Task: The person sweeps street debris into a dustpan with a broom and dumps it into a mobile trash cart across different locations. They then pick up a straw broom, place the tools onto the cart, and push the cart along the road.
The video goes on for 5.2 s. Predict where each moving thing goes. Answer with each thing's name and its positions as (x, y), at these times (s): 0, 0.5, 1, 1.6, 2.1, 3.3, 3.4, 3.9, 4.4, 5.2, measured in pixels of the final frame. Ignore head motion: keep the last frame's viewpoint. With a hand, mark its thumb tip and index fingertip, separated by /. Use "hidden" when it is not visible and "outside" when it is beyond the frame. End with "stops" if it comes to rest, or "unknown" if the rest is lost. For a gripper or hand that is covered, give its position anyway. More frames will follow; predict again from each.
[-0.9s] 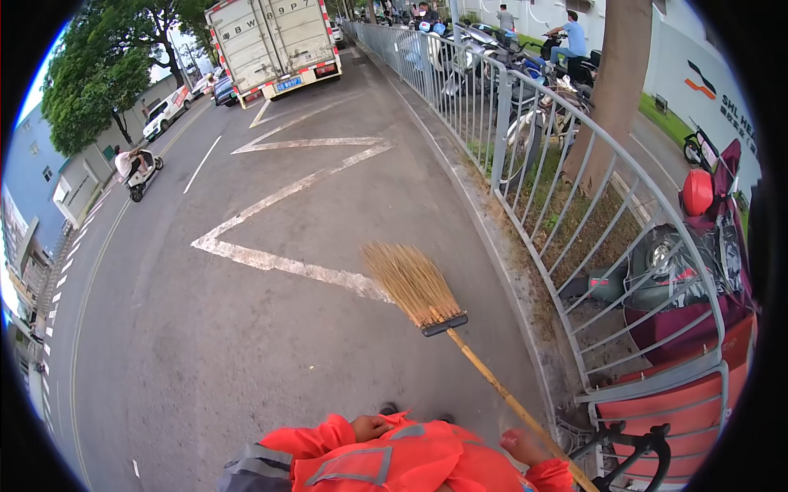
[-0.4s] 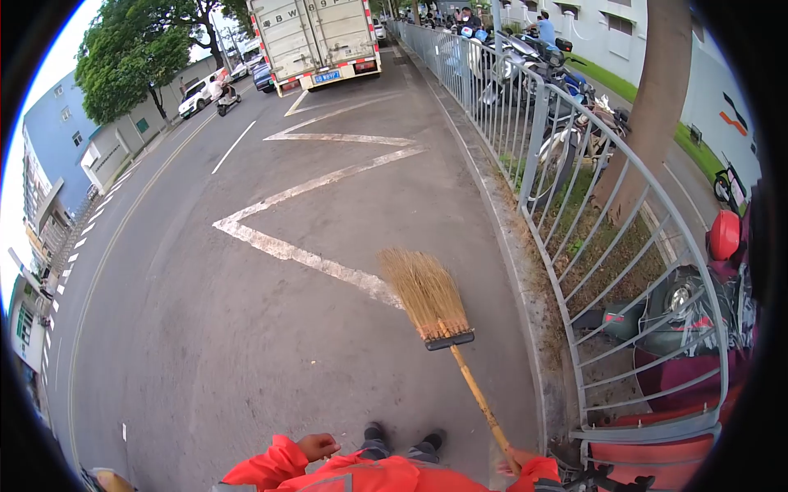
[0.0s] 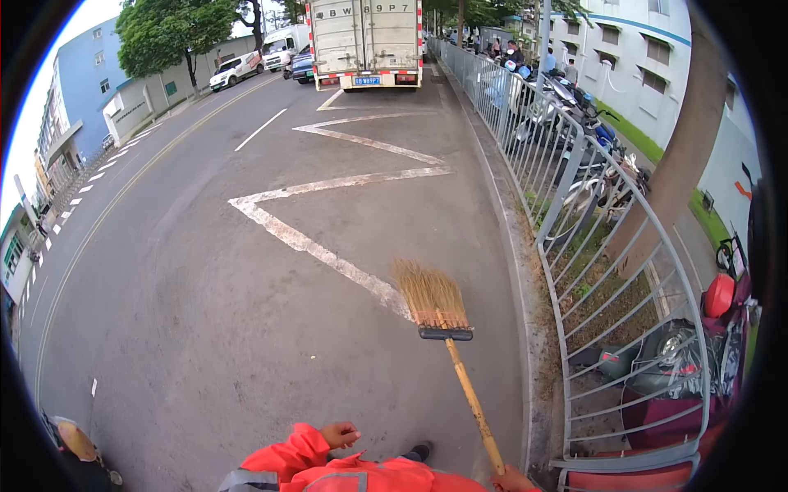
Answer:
straw broom with bamboo handle: (458, 364) (263, 315) (96, 340) (91, 446) hidden hidden hidden hidden hidden hidden
left hand: (357, 434)/(354, 437) (250, 382)/(261, 377) (108, 347)/(110, 348) (81, 421)/(83, 420) (83, 453)/(83, 451) unknown
right hand: (492, 475)/(491, 468) (328, 485)/(342, 480) (196, 410)/(202, 404) (156, 323)/(155, 318) (104, 344)/(103, 342) (57, 387)/(57, 385) (54, 387)/(55, 385) unknown

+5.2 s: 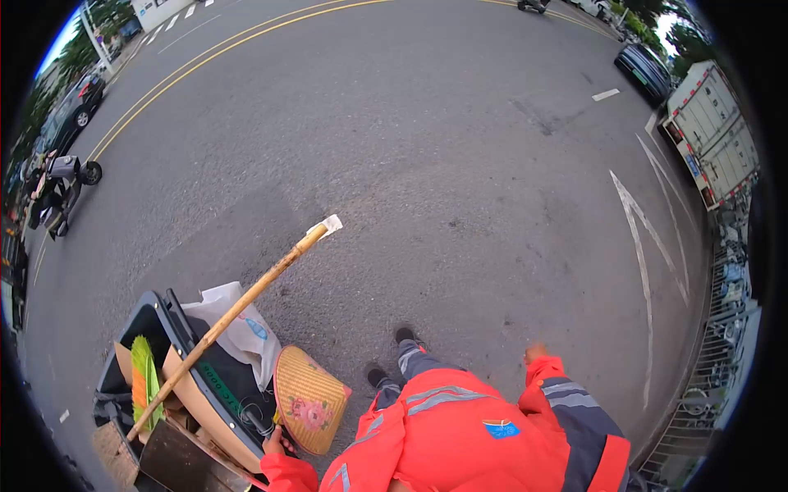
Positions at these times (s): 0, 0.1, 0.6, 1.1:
dark wheeled trash cart: (185, 400) (187, 387) (213, 409) (212, 459)
left hand: (276, 427)/(280, 436) (274, 427)/(278, 437) (291, 435)/(292, 446) (325, 441)/(326, 448)
right hand: (520, 354)/(524, 351) (520, 380)/(523, 378) (528, 372)/(525, 376) (558, 375)/(555, 374)

